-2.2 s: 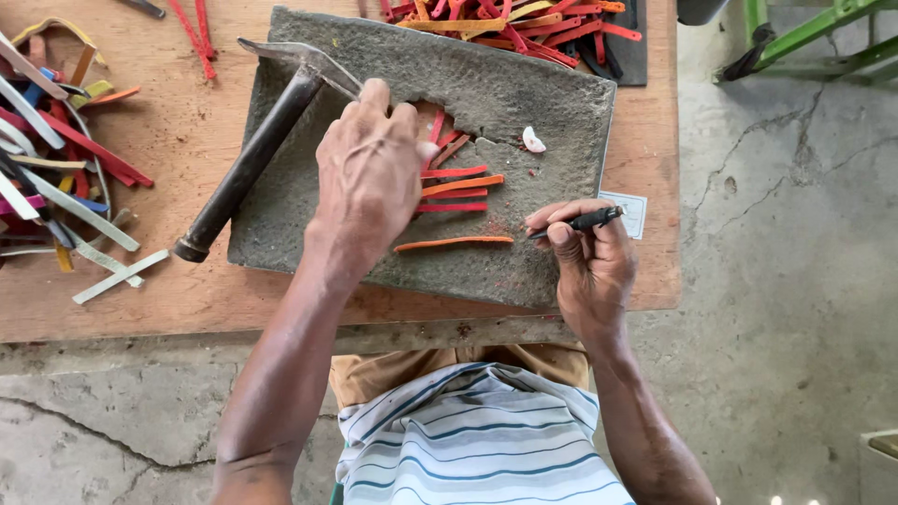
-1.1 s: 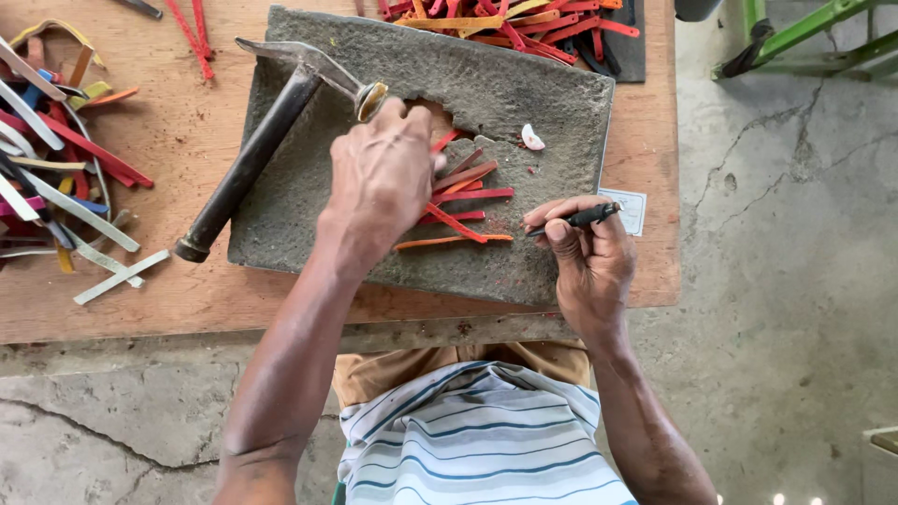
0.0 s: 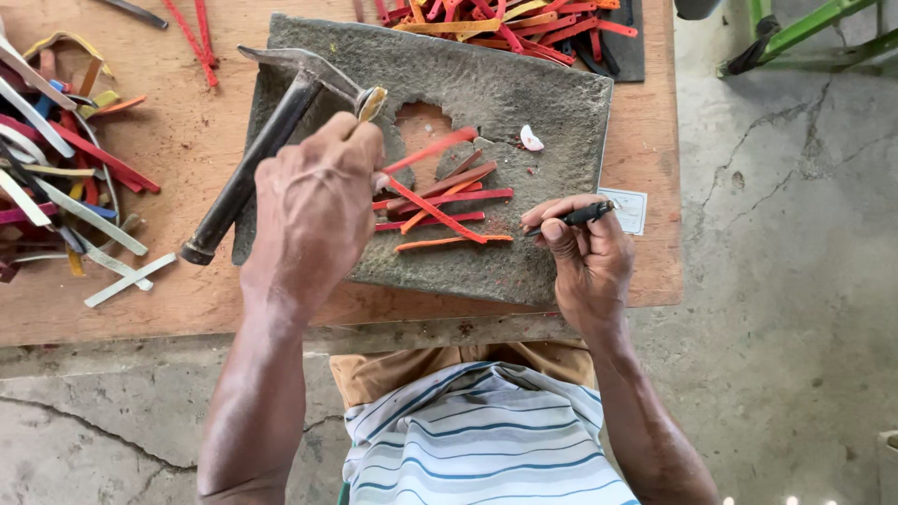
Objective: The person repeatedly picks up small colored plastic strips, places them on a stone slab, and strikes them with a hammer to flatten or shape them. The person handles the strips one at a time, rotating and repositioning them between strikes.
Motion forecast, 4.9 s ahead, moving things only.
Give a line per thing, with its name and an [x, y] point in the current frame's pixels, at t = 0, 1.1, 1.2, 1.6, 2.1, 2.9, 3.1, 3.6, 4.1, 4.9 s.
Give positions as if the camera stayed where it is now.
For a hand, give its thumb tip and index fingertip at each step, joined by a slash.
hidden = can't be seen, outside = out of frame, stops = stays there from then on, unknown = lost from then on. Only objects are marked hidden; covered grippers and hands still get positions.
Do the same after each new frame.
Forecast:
metal hammer with dark handle: [275, 132] [275, 132] [275, 132] [275, 132] [275, 132] [275, 132] [275, 132] [275, 132] [257, 131] [376, 193]
black metal hole punch: [572, 217] [590, 217] [611, 222] [594, 219] [563, 225] [531, 221] [527, 219] [514, 221] [504, 217] [502, 221]
orange strip: [453, 241] [480, 203] [530, 228] [524, 232] [510, 235] [492, 235] [488, 234] [478, 236] [473, 236] [471, 238]
left hand: [378, 171]/[361, 166] [474, 215]/[469, 205] [502, 235]/[508, 216] [505, 243]/[510, 227] [490, 262]/[490, 229] [430, 224]/[436, 201] [444, 230]/[449, 208] [334, 163]/[315, 139] [271, 150]/[233, 143] [357, 226]/[347, 190]
right hand: [548, 224]/[550, 215] [570, 224]/[567, 215] [591, 221]/[587, 215] [570, 219]/[571, 211] [534, 231]/[540, 221] [504, 230]/[507, 219] [500, 230]/[501, 218] [486, 232]/[487, 228] [479, 229]/[481, 221] [479, 232]/[475, 227]

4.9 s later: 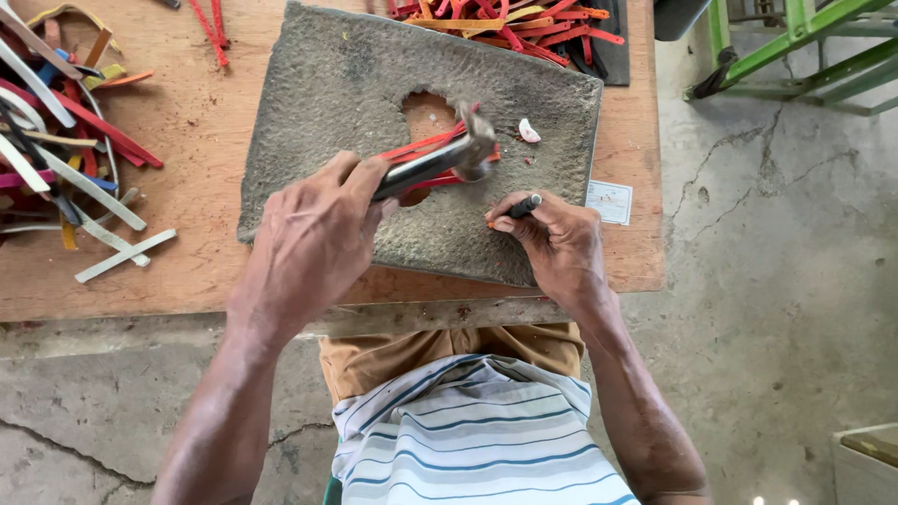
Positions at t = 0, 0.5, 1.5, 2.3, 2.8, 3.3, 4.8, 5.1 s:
metal hammer with dark handle: [407, 174] [440, 128] [471, 135] [391, 118] [385, 113] [485, 115] [405, 119] [405, 119]
black metal hole punch: [521, 209] [519, 205] [512, 203] [534, 197] [519, 206] [517, 204] [554, 205] [567, 200]
orange strip: [491, 224] hidden hidden [500, 220] hidden hidden [535, 248] [539, 230]
left hand: [385, 206]/[377, 171] [387, 175]/[423, 106] [358, 158]/[418, 126] [466, 212]/[474, 190] [338, 144]/[332, 144] [389, 132]/[433, 62] [484, 232]/[495, 220] [511, 191]/[529, 160]
right hand: [498, 220]/[495, 214] [496, 219]/[497, 218] [491, 218]/[495, 213] [505, 207]/[508, 201] [496, 215]/[490, 208] [493, 217]/[495, 216] [528, 234]/[537, 225] [538, 217]/[537, 206]

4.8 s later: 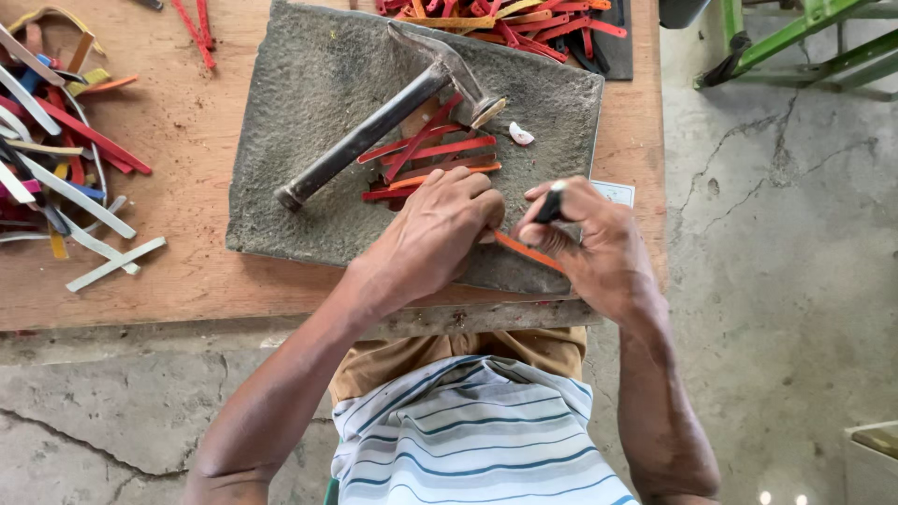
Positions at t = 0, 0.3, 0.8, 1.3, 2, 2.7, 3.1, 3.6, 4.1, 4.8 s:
metal hammer with dark handle: [386, 121] [386, 121] [386, 121] [386, 121] [386, 121] [386, 121] [386, 121] [389, 115] [397, 118] [243, 11]
black metal hole punch: [547, 208] [561, 203] [628, 164] [573, 127] [582, 126] [536, 216] [532, 219] [522, 223] [513, 219] [512, 214]
orange strip: [528, 251] [532, 233] [537, 210] [529, 235] [529, 241] [491, 230] [489, 232] [482, 235] stops
left hand: [475, 235]/[487, 223] [502, 193]/[519, 162] [482, 232]/[519, 207] [501, 231]/[513, 212] [496, 250]/[494, 230] [468, 234]/[466, 209] [438, 217]/[437, 200] [375, 160]/[344, 137] [375, 151]/[348, 137] [259, 65]/outside
right hand: [520, 237]/[530, 228] [531, 220]/[530, 208] [599, 166]/[607, 152] [544, 128]/[552, 122] [554, 126]/[564, 123] [509, 224]/[515, 211] [504, 229]/[507, 213] [494, 232]/[494, 224] [489, 227]/[483, 218] [486, 227]/[487, 226]

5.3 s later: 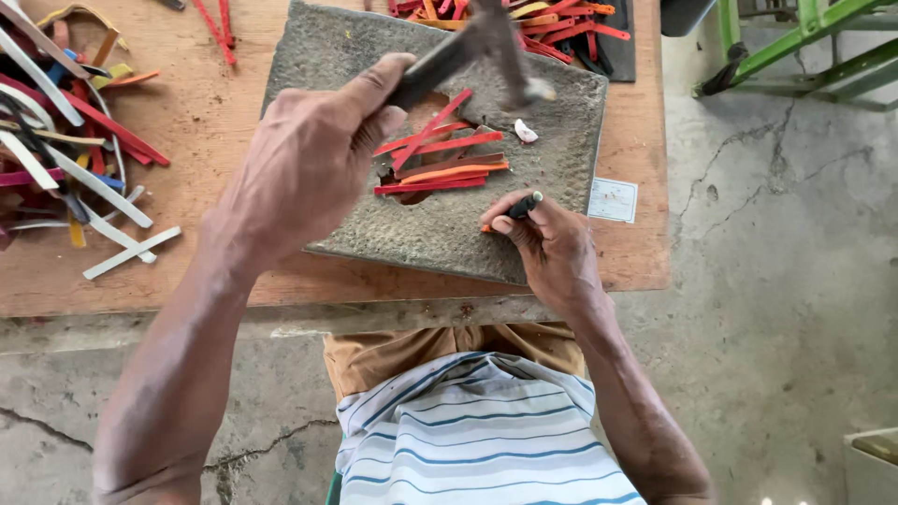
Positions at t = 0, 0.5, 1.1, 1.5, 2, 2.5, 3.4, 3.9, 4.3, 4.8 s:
metal hammer with dark handle: [428, 74] [382, 123] stops
black metal hole punch: [521, 208] [549, 210] [589, 224] [579, 216] [552, 197] [574, 214] [574, 209] [538, 206] [536, 207] [657, 184]
orange strip: [487, 227] [496, 233] [488, 30] hidden hidden hidden hidden hidden hidden hidden
crimson strip: [431, 185] hidden hidden hidden hidden hidden [522, 220] [494, 218] [492, 221] [539, 202]
left hand: [407, 110]/[413, 53] [451, 186]/[449, 164] [466, 109]/[463, 109] [421, 187]/[423, 185] [456, 155]/[454, 149] [460, 141]/[458, 128] [505, 224]/[503, 215] [481, 213]/[473, 189] [483, 215]/[474, 188] [474, 197]/[475, 188]
right hand: [496, 221]/[496, 221] [523, 216]/[525, 213] [565, 229]/[565, 219] [558, 218]/[556, 211] [542, 201]/[532, 202] [564, 226]/[545, 226] [544, 217]/[552, 206] [510, 217]/[512, 204] [509, 217]/[511, 206] [630, 186]/[633, 180]

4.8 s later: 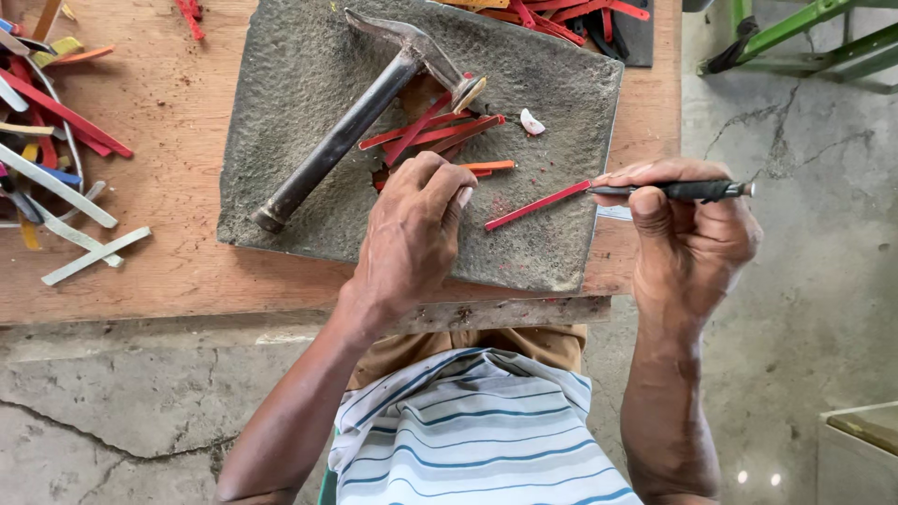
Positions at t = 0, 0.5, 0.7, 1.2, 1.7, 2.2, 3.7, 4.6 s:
metal hammer with dark handle: [359, 116] [359, 116] [359, 116] [359, 116] [359, 116] [358, 117] [92, 88] [410, 115]
black metal hole punch: [671, 189] [591, 197] [585, 193] [534, 206] [530, 204] [522, 211] [501, 203] [510, 208]
crimson strip: [539, 205] [529, 223] [533, 221] [487, 218] [486, 217] [480, 221] hidden hidden
left hand: [467, 194]/[468, 184] [492, 227]/[492, 215] [477, 210]/[481, 195] [476, 211]/[476, 179] [474, 213]/[475, 183] [359, 153]/[343, 123] [299, 152]/[356, 66] [382, 152]/[396, 84]
right hand: [641, 192]/[643, 182] [567, 202]/[570, 192] [554, 203]/[557, 195] [503, 216]/[505, 204] [496, 215]/[500, 203] [487, 221]/[488, 212] stops

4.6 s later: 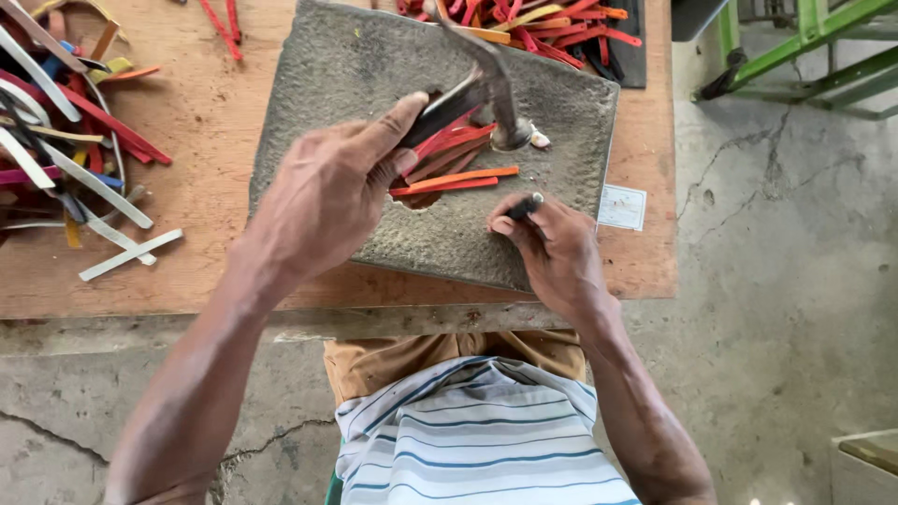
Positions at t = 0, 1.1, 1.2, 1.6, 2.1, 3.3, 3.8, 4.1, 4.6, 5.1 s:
metal hammer with dark handle: [438, 115] [312, 19] [150, 67] [452, 107] [408, 125] [391, 140] stops
black metal hole punch: [522, 208] [538, 209] [538, 211] [537, 206] [557, 196] [609, 223] [580, 213] [557, 214] [552, 213] [536, 212]
crimson strip: hidden hidden hidden hidden [514, 224] [553, 230] [532, 222] [513, 220] [557, 213] [558, 217]
left hand: [410, 151]/[423, 91] [385, 134]/[422, 95] [394, 138]/[429, 99] [419, 142]/[435, 99] [409, 147]/[406, 121] [526, 235]/[531, 221] [503, 224]/[514, 213] [501, 235]/[507, 211] [497, 236]/[503, 208] [417, 171]/[417, 142]
right hand: [498, 216]/[499, 211] [509, 217]/[512, 216] [507, 207]/[508, 206] [515, 219]/[516, 218] [533, 199]/[526, 200] [581, 219]/[584, 213] [555, 221]/[555, 211] [531, 221]/[532, 210] [525, 224]/[523, 211] [512, 222]/[516, 216]

